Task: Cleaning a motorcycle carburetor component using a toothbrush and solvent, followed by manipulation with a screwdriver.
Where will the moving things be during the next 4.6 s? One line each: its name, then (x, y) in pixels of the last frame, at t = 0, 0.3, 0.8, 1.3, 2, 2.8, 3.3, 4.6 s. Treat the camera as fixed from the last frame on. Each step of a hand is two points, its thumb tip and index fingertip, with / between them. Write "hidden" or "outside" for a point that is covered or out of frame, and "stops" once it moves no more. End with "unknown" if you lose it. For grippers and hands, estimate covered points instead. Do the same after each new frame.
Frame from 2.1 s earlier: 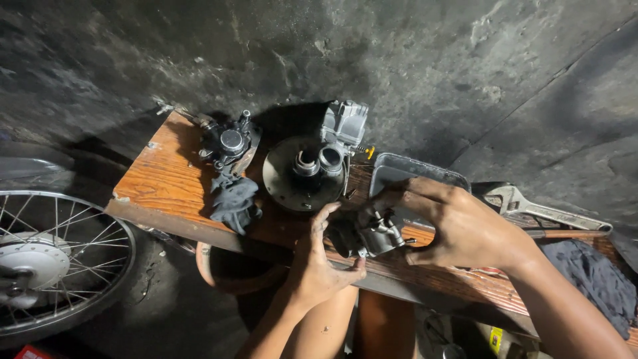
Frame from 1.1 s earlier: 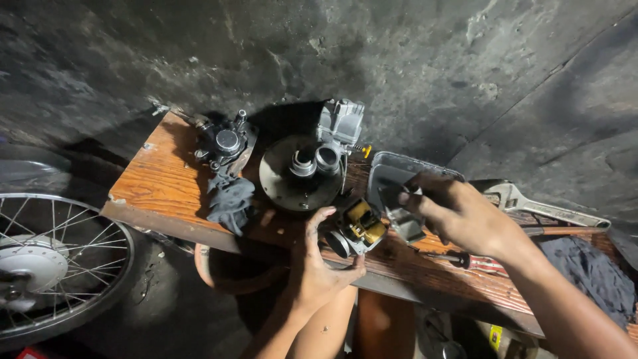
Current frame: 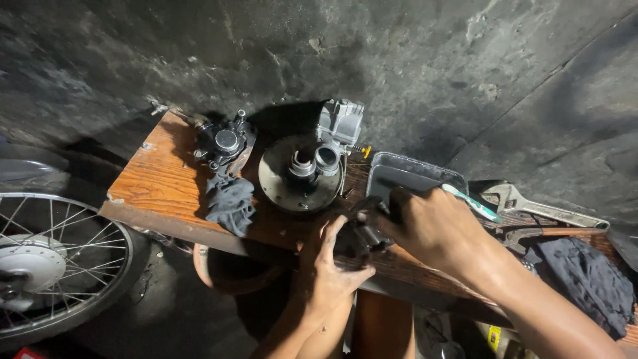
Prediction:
grey metal carburetor body: (349, 239) (351, 239) (347, 240) (345, 238) (339, 229) (329, 222) stops
metal carburetor float bowl: (371, 227) (375, 226) (376, 229) (372, 229) (365, 226) (354, 223) (356, 220) (356, 217)
left hand: (372, 268)/(343, 219) (365, 259)/(345, 216) (363, 259)/(337, 214) (365, 257)/(330, 214) (360, 254)/(322, 201) (327, 253)/(304, 197) (346, 248)/(325, 193) (350, 242)/(332, 202)
right hand: (369, 214)/(382, 206) (405, 279)/(374, 190) (405, 246)/(369, 205) (418, 225)/(357, 217) (384, 246)/(358, 206) (355, 244)/(356, 210) (366, 236)/(365, 204) (407, 239)/(402, 234)

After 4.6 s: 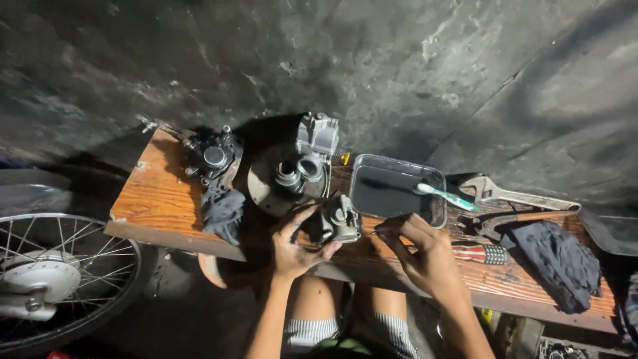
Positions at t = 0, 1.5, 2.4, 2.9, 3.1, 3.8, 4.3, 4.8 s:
grey metal carburetor body: (321, 225) (319, 225) (321, 228) (324, 230) (324, 230) (326, 235) (328, 240) (323, 239)
small screw: hidden (360, 232) (359, 236) (345, 243) hidden hidden hidden hidden
left hand: (337, 242)/(318, 207) (340, 244)/(318, 209) (339, 240)/(321, 208) (336, 249)/(312, 209) (337, 253)/(316, 210) (339, 261)/(308, 199) (332, 264)/(322, 199) (327, 262)/(317, 198)
right hand: (387, 237)/(383, 232) (373, 239)/(365, 232) (369, 245)/(366, 239) (355, 245)/(359, 233) (358, 248)/(363, 208) (341, 252)/(353, 225) (411, 242)/(403, 226) (403, 248)/(395, 219)

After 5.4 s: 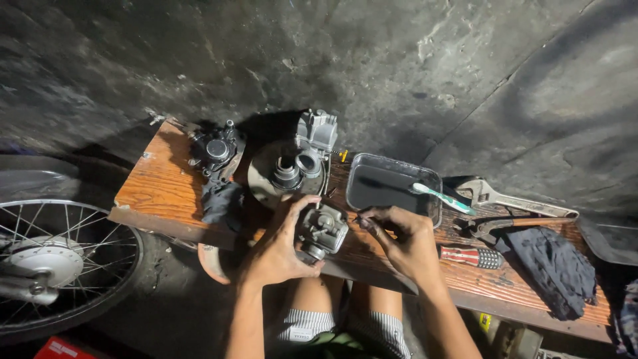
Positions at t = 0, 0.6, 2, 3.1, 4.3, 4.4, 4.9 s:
grey metal carburetor body: (317, 240) (315, 238) (311, 233) (340, 249) stops
metal carburetor float bowl: (326, 228) (324, 226) (324, 223) (357, 253) (358, 252) (357, 253) (355, 248)
stars-and-stripes screwdriver: (465, 256) (465, 256) (465, 256) (451, 275) (443, 267) (442, 267) (437, 267)
left hand: (326, 267)/(325, 198) (321, 264)/(323, 192) (312, 257)/(322, 196) (320, 266)/(355, 240) (322, 264)/(358, 237) (321, 264)/(359, 237) (321, 264)/(357, 230)
right hand: (363, 223)/(361, 218) (363, 224)/(362, 230) (463, 273)/(466, 245) (454, 287)/(459, 271) (443, 289)/(451, 272) (441, 289)/(452, 276) (439, 293)/(448, 278)

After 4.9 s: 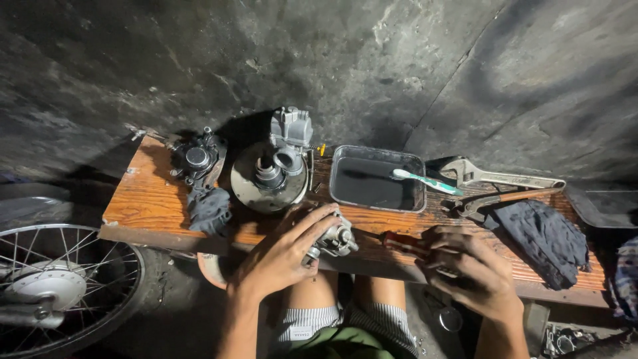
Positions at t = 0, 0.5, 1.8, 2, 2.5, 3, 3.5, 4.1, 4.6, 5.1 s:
grey metal carburetor body: (323, 240) (321, 240) (320, 240) (319, 239) (308, 212) (306, 202) stops
metal carburetor float bowl: (340, 237) (339, 236) (338, 235) (337, 234) (325, 210) (322, 198) stops
stars-and-stripes screwdriver: (415, 246) (417, 243) (417, 239) (415, 235) (413, 201) (407, 177) (401, 160) (407, 169) (409, 168) (404, 166)
left hand: (309, 257)/(339, 219) (308, 258)/(337, 217) (308, 259)/(340, 217) (305, 257)/(339, 215) (300, 239)/(335, 187) (298, 228)/(329, 175) (297, 230)/(329, 179) stops
right hand: (426, 274)/(432, 258) (427, 265)/(437, 251) (441, 276)/(440, 231) (431, 253)/(451, 226) (436, 207)/(440, 191) (431, 175)/(445, 154) (432, 148)/(441, 132) (448, 154)/(464, 149) (449, 157)/(461, 152) (430, 154)/(454, 150)

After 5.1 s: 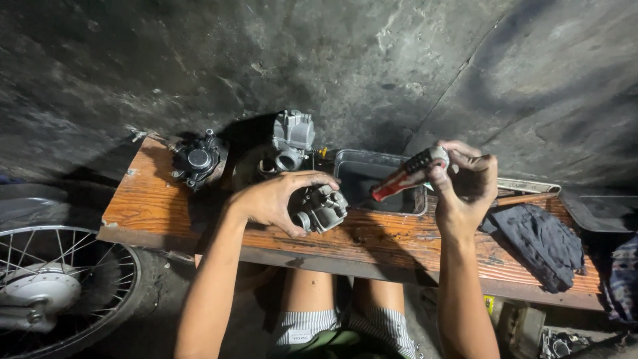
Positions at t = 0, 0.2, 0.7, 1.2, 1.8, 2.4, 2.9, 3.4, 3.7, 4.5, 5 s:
left hand: (304, 240)/(336, 189) (305, 241)/(335, 188) (305, 240)/(334, 186) (300, 237)/(322, 185) (298, 238)/(319, 186) (305, 241)/(328, 185) (305, 241)/(331, 186) (303, 242)/(323, 183) (303, 239)/(326, 185) (300, 240)/(325, 184) (307, 244)/(334, 187)
right hand: (433, 164)/(456, 160) (437, 170)/(453, 158) (438, 178)/(456, 162) (428, 181)/(444, 156) (426, 176)/(455, 165) (433, 174)/(445, 165) (424, 182)/(444, 163) (414, 187)/(442, 161) (416, 183)/(441, 159) (425, 189)/(438, 153) (428, 171)/(441, 153)

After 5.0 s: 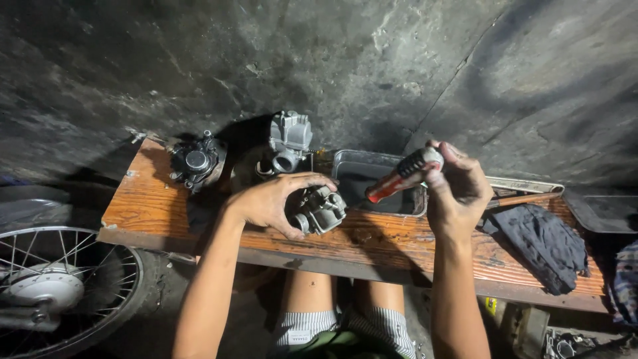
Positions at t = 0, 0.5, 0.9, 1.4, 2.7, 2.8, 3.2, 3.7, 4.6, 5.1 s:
grey metal carburetor body: (310, 213) (310, 214) (310, 215) (311, 214) (326, 229) (325, 229) (325, 230) (325, 232) (323, 242) (323, 236)
metal carburetor float bowl: (327, 208) (328, 209) (329, 210) (328, 209) (345, 224) (345, 224) (345, 226) (345, 228) (339, 238) (340, 230)
stars-and-stripes screwdriver: (403, 177) (400, 175) (403, 176) (401, 177) (420, 200) (418, 199) (411, 199) (411, 208) (411, 230) (412, 225)
left hand: (305, 244)/(332, 187) (305, 243)/(329, 188) (302, 243)/(327, 186) (305, 244)/(331, 189) (321, 259)/(338, 200) (320, 257)/(338, 200) (315, 258)/(334, 203) (325, 261)/(339, 202) (318, 273)/(346, 223) (326, 265)/(344, 216)
right hand: (427, 171)/(441, 152) (425, 175)/(443, 156) (428, 176)/(447, 162) (424, 173)/(439, 160) (452, 209)/(491, 194) (446, 205)/(483, 190) (440, 204)/(470, 191) (442, 217)/(471, 191) (444, 237)/(458, 218) (447, 235)/(453, 212)

